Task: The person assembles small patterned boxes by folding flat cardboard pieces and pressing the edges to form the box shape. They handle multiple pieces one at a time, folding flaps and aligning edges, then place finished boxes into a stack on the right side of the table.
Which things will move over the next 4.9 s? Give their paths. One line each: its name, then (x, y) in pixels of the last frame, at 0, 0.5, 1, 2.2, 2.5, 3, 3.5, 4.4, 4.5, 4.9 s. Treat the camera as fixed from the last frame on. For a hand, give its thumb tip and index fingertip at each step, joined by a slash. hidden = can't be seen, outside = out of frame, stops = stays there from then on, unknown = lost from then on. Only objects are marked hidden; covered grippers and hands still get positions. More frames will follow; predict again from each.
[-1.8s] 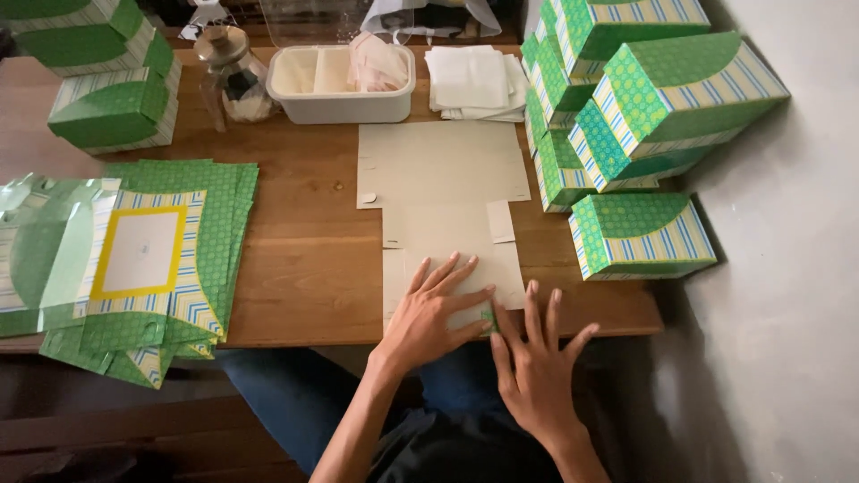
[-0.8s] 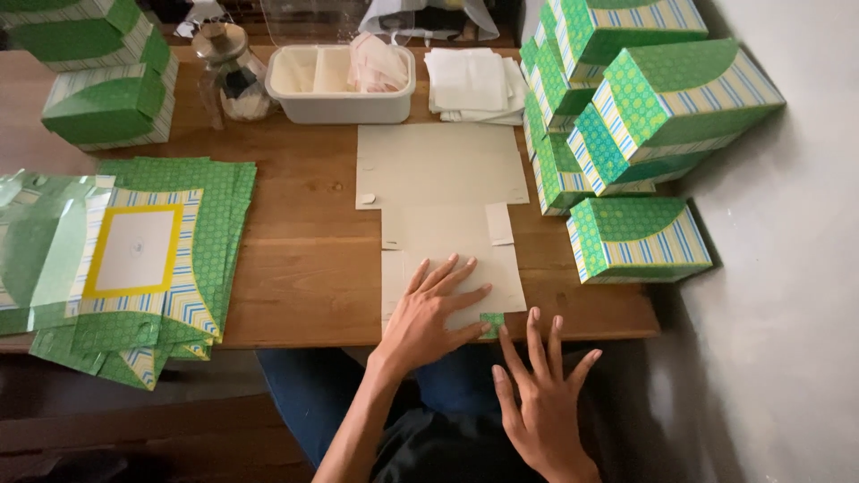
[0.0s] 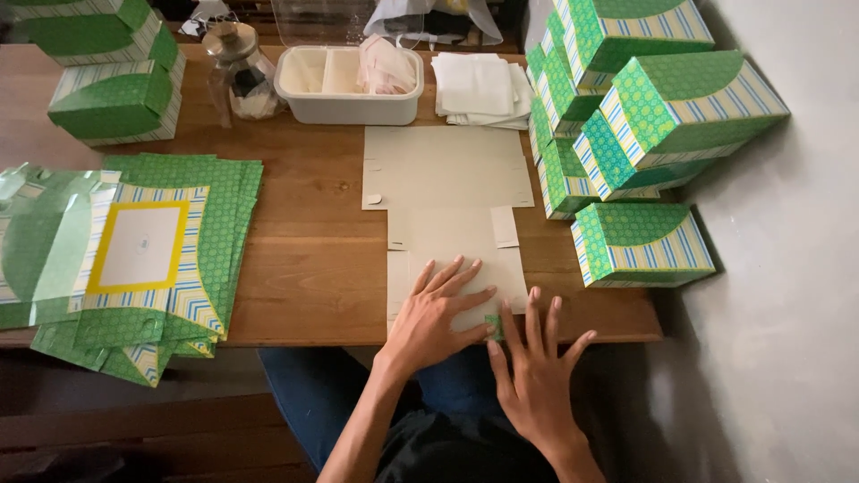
flat cardboard box blank: (450, 229) (452, 229) (450, 231) (430, 235) stops
left hand: (491, 327)/(496, 290) (492, 326)/(497, 288) (488, 328)/(496, 290) (435, 313)/(443, 308) (392, 358)/(365, 329) (427, 364)/(409, 329) (395, 350)/(404, 338) (407, 345)/(403, 305) (410, 357)/(405, 305) (405, 330)/(404, 306)
right hand: (490, 346)/(501, 303) (500, 375)/(504, 329) (490, 333)/(492, 292) (462, 357)/(476, 307) (442, 355)/(455, 304) (436, 360)/(449, 306) (431, 371)/(419, 330) stops

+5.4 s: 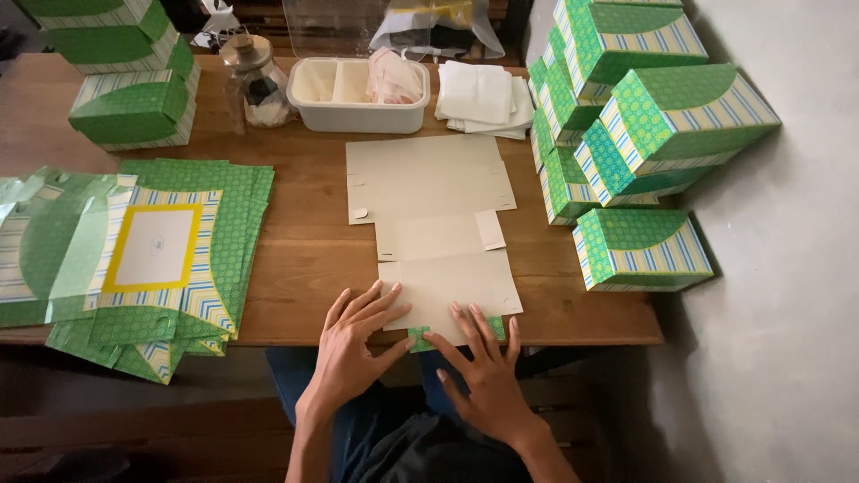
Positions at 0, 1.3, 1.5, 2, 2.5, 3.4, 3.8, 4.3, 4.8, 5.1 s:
left hand: (413, 341)/(411, 307) (422, 362)/(413, 307) (413, 338)/(412, 308) (408, 324)/(411, 308) (412, 362)/(419, 319) (407, 320)/(394, 290) (414, 321)/(406, 300) (502, 372)/(454, 296) (490, 386)/(480, 308) (480, 394)/(480, 316)
right hand: (438, 369)/(425, 334) (439, 370)/(425, 335) (439, 369)/(425, 334) (437, 368)/(424, 334) (471, 362)/(449, 333) (507, 316)/(526, 325) (500, 310)/(513, 313) (489, 313)/(486, 303) (490, 328)/(482, 309) (489, 347)/(484, 315)

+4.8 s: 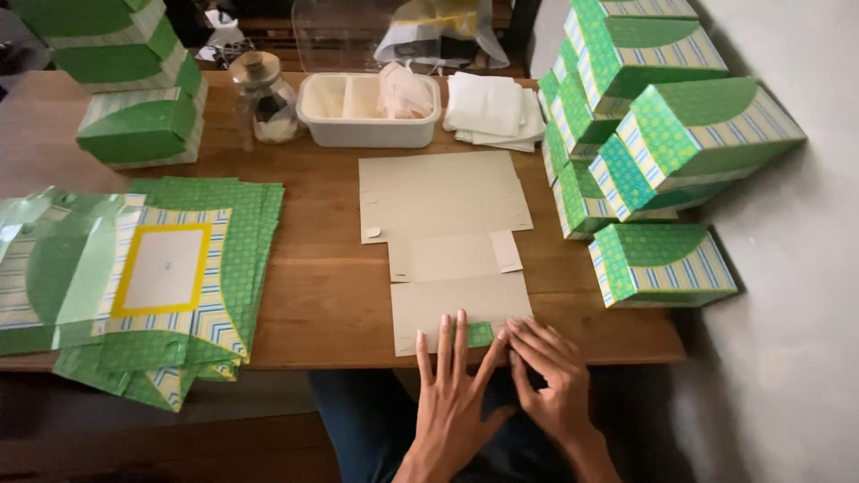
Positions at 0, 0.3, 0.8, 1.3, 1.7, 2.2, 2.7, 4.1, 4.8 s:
left hand: (512, 410)/(503, 331) (501, 418)/(503, 339) (502, 415)/(499, 341) (502, 409)/(501, 340) (496, 416)/(501, 341) (496, 417)/(500, 341) (496, 416)/(502, 341) (457, 447)/(426, 349) (443, 415)/(422, 335)
right hand: (513, 352)/(504, 333) (512, 371)/(506, 338) (497, 355)/(500, 311) (508, 393)/(508, 347) (506, 370)/(505, 327) (503, 362)/(503, 320) (509, 388)/(504, 344) (429, 380)/(424, 331) (430, 381)/(425, 330)

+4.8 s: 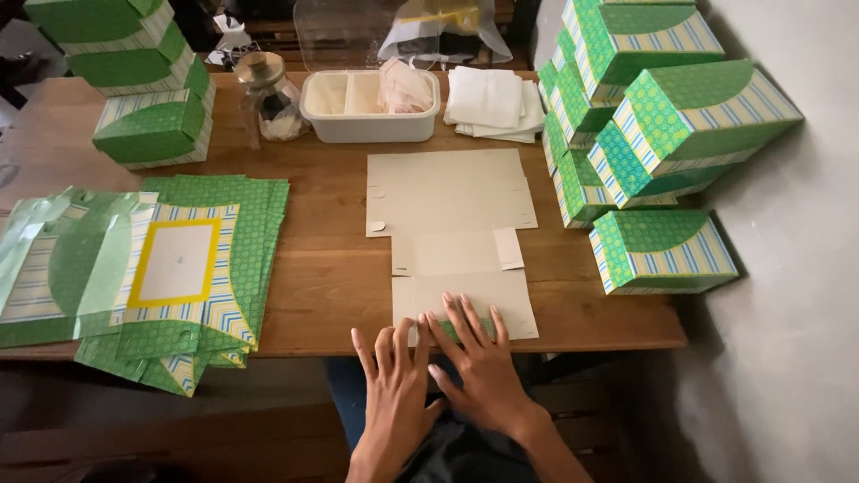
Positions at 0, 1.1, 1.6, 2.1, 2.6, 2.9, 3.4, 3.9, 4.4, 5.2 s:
left hand: (446, 399)/(423, 321) (440, 411)/(425, 330) (433, 407)/(426, 331) (423, 401)/(425, 336) (432, 342)/(419, 333) (402, 352)/(407, 332) (399, 341)/(408, 344) (403, 339)/(412, 334) (402, 335)/(411, 336) (405, 331)/(415, 333)
right hand: (431, 364)/(426, 315) (430, 365)/(426, 317) (433, 367)/(427, 318) (430, 366)/(431, 312) (512, 334)/(515, 314) (534, 333)/(524, 323) (545, 338)/(533, 340) (551, 337)/(533, 347) (549, 344)/(535, 346) (535, 335)/(525, 328)

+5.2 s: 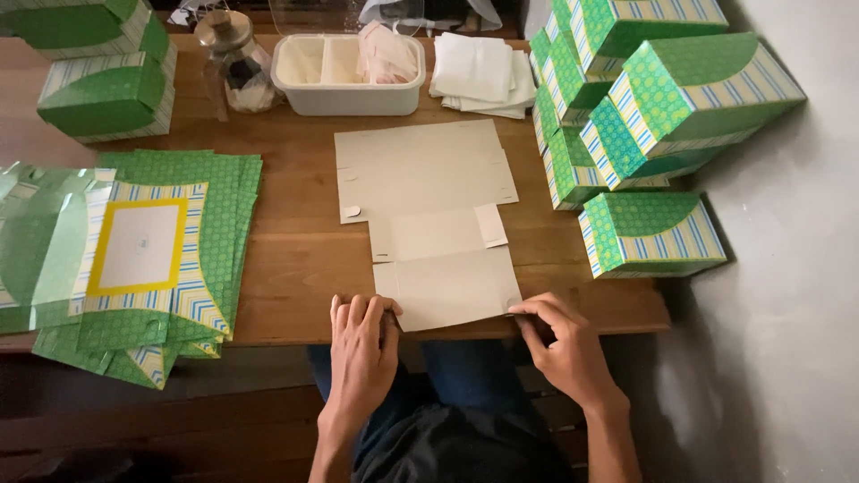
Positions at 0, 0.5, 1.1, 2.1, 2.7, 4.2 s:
left hand: (386, 317)/(396, 318) (386, 318)/(396, 318) (398, 321)/(413, 331) (494, 358)/(482, 274) (486, 358)/(489, 284) (492, 354)/(488, 282)
right hand: (521, 320)/(511, 313) (521, 314)/(506, 297) (539, 317)/(516, 326) (503, 324)/(496, 306) (494, 339)/(492, 298) (503, 351)/(496, 311)

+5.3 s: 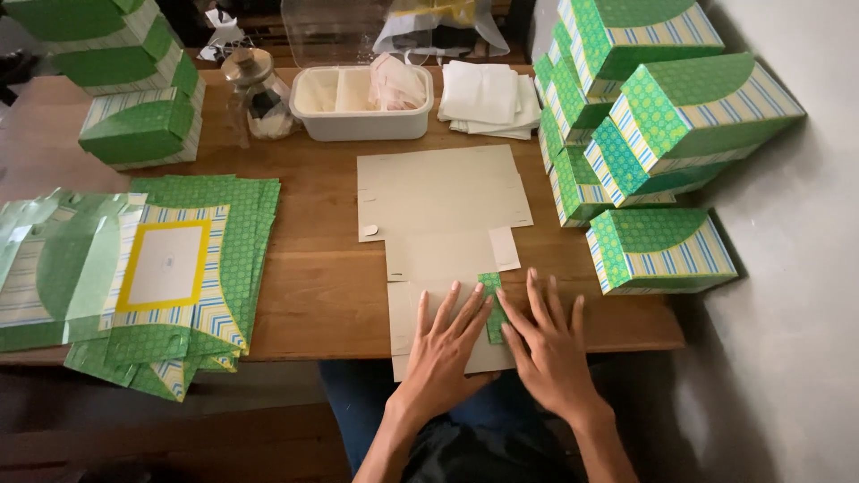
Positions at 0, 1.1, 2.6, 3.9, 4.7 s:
left hand: (500, 372)/(493, 298) (497, 374)/(492, 299) (423, 354)/(383, 304) (443, 371)/(423, 327) (436, 319)/(417, 277)
right hand: (503, 329)/(497, 290) (501, 312)/(495, 277) (443, 323)/(453, 277) (434, 333)/(423, 299) (431, 334)/(421, 304)

